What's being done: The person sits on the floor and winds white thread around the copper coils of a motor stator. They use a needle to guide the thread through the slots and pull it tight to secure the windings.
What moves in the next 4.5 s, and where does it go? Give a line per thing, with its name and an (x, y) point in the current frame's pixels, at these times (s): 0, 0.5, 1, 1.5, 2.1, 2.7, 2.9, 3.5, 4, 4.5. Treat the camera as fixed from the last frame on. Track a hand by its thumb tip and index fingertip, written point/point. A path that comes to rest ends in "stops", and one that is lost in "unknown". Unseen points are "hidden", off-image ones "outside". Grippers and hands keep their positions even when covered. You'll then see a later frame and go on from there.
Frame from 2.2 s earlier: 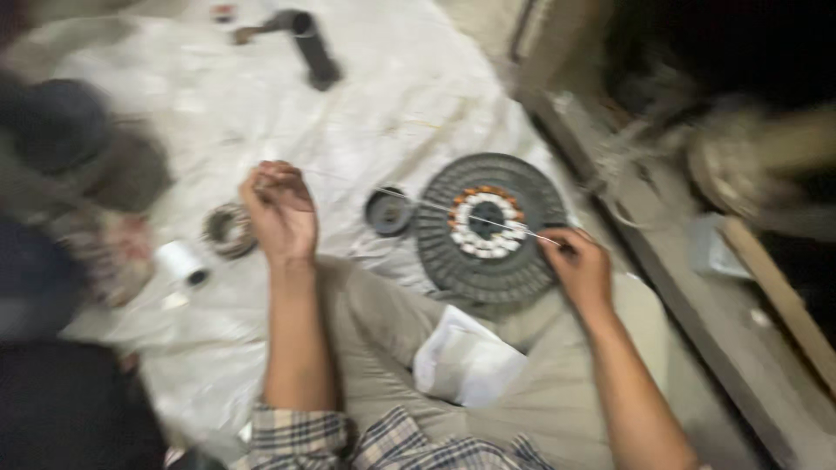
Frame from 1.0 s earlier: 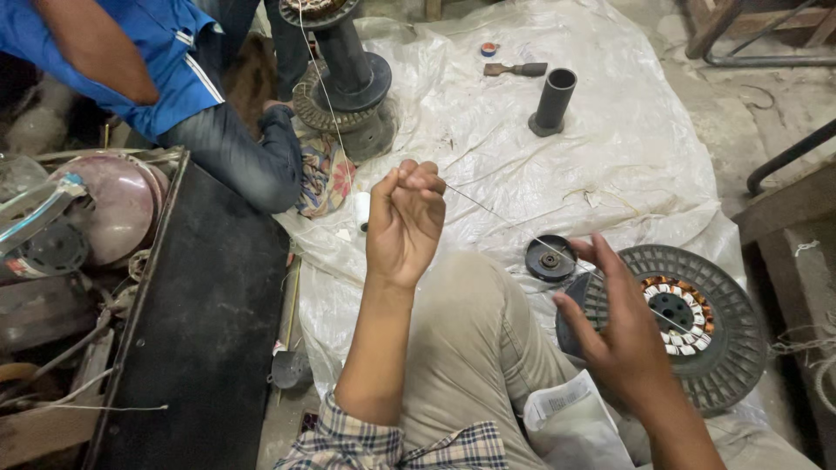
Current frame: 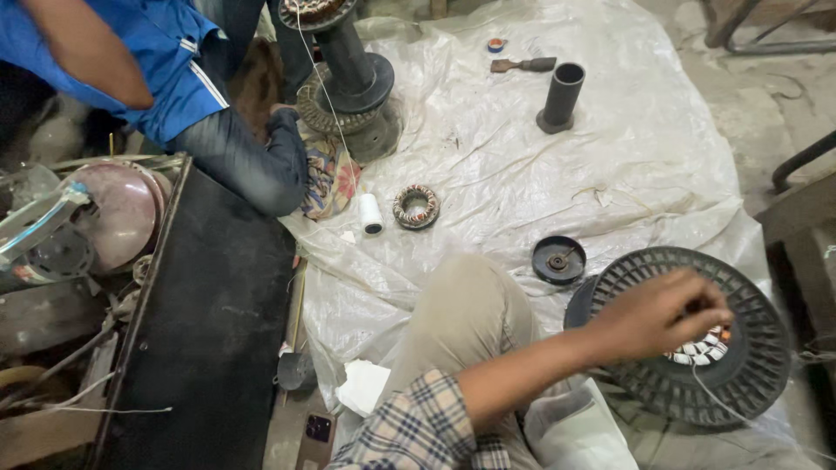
white lacing thread: (721, 402) (725, 411) (708, 413) (690, 415) (723, 420) (719, 421) (723, 425) (717, 424) (712, 426) (708, 430)
thin metal needle: hidden hidden hidden hidden (757, 388) (748, 393) (740, 398) (738, 395) (736, 391) (725, 400)
left hand: (724, 326)/(715, 319) (701, 373)/(704, 350) (693, 379)/(698, 359) (670, 400)/(682, 352) (692, 375)/(691, 359) (685, 374)/(693, 353) (693, 402)/(696, 350) (656, 402)/(694, 336) (662, 420)/(694, 340) (664, 420)/(701, 355)

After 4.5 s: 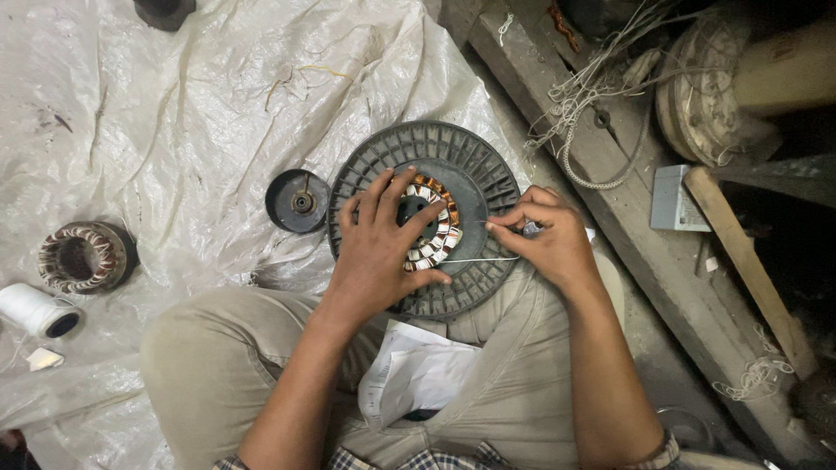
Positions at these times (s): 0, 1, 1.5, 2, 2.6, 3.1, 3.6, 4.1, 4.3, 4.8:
white lacing thread: (482, 260) (475, 259) (424, 212) (281, 298) (535, 206) (502, 203) (458, 217) (467, 215) (477, 207) (469, 212)
thin metal needle: (482, 222) (458, 221) hidden hidden hidden hidden hidden hidden hidden hidden
left hand: (447, 288)/(443, 207) (437, 230)/(431, 217) (197, 170)/(207, 170) outside (340, 193)/(344, 192) (438, 216)/(437, 209) (447, 226)/(447, 216) (445, 225)/(433, 224) (448, 225)/(437, 222) (446, 228)/(444, 208)
right hand: (491, 234)/(494, 220) (471, 231)/(471, 214) (539, 210)/(520, 198) (469, 228)/(459, 194) (606, 185)/(622, 185) (571, 174)/(583, 161) (467, 224)/(468, 212) (476, 212)/(474, 205) (490, 203)/(492, 198) (484, 203)/(484, 201)

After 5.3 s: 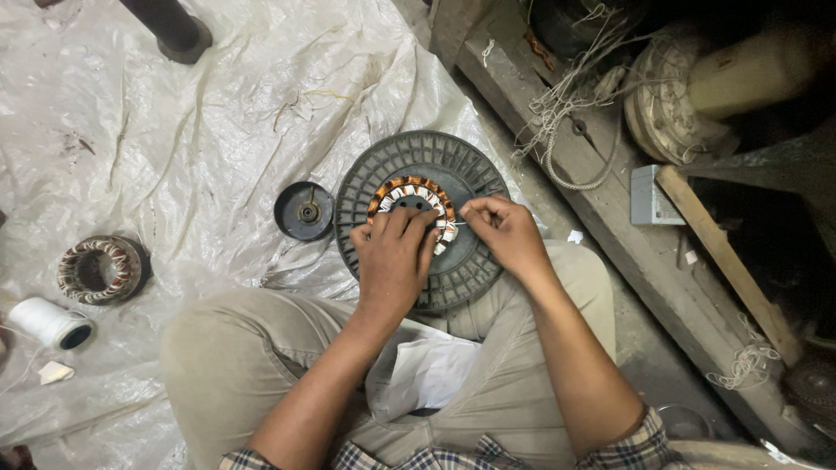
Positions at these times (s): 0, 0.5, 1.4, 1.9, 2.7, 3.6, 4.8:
white lacing thread: (458, 222) (459, 222) (462, 223) (459, 223) (445, 234) (496, 203) (457, 221)
thin metal needle: hidden hidden (461, 212) (451, 211) (359, 216) (380, 203) hidden
left hand: (437, 234)/(435, 214) (436, 234)/(432, 207) (436, 234)/(434, 209) (435, 234)/(433, 212) (353, 219)/(344, 219) (366, 202)/(364, 203) (312, 294)/(307, 285)
right hand: (464, 215)/(463, 213) (464, 218)/(463, 208) (475, 222)/(470, 210) (462, 217)/(460, 204) (458, 234)/(450, 206) (541, 179)/(547, 169) (466, 205)/(470, 205)

